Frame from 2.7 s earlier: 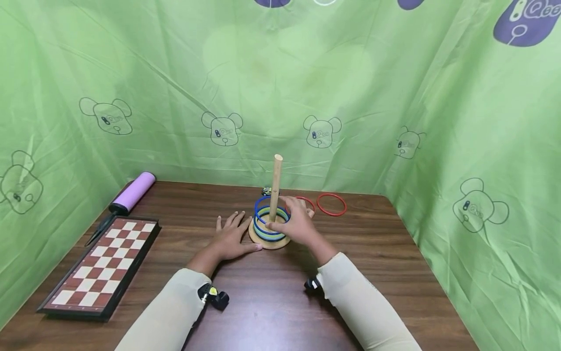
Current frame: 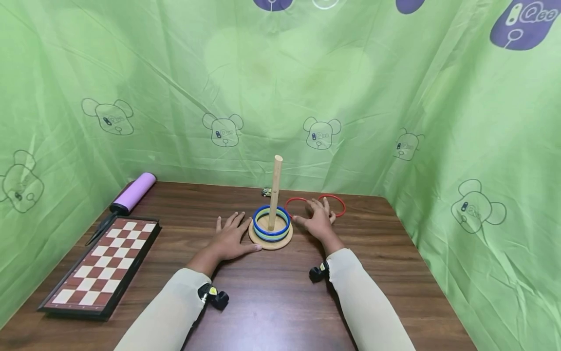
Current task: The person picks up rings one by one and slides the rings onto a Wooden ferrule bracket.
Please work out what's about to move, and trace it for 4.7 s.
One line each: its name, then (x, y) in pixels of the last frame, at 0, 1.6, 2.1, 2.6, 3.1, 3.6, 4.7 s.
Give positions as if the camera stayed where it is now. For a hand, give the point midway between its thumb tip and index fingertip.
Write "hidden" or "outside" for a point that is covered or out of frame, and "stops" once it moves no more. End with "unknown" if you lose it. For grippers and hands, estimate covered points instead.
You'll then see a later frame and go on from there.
red plastic ring: (300, 208) (301, 204) (302, 195) (302, 181) (303, 166) (303, 151) (282, 155)
right hand: (299, 210) (301, 206) (299, 198) (301, 184) (301, 170) (300, 157) (283, 162)

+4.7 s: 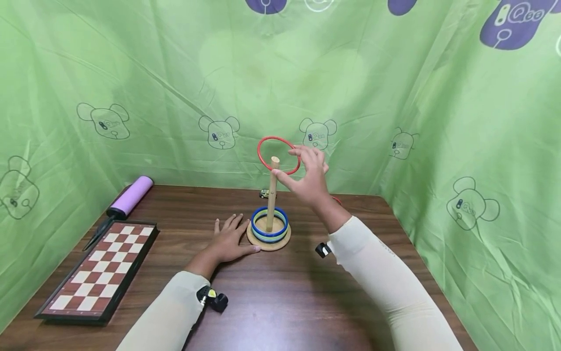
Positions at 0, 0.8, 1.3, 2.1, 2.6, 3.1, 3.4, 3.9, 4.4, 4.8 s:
red plastic ring: (279, 156) (270, 196) (269, 209) (269, 218) stops
right hand: (279, 163) (271, 198) (270, 212) (269, 222) (270, 223) (270, 224) (273, 219) (297, 207) (318, 204) (329, 204)

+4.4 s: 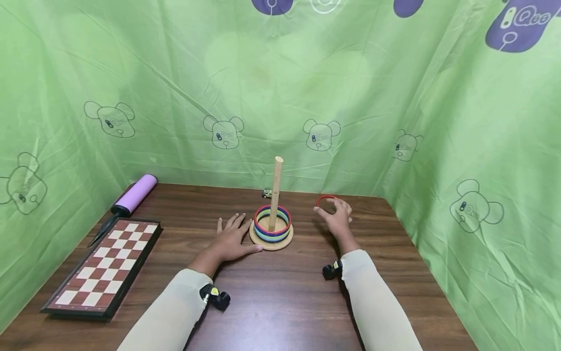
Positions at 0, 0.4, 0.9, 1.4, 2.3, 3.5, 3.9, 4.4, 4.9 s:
red plastic ring: (331, 206) (331, 206) (331, 206) (329, 206) (320, 190) (301, 157) (288, 164) (279, 189) (274, 206)
right hand: (321, 205) (332, 204) (329, 207) (331, 208) (322, 193) (303, 161) (292, 169) (282, 193) (278, 211)

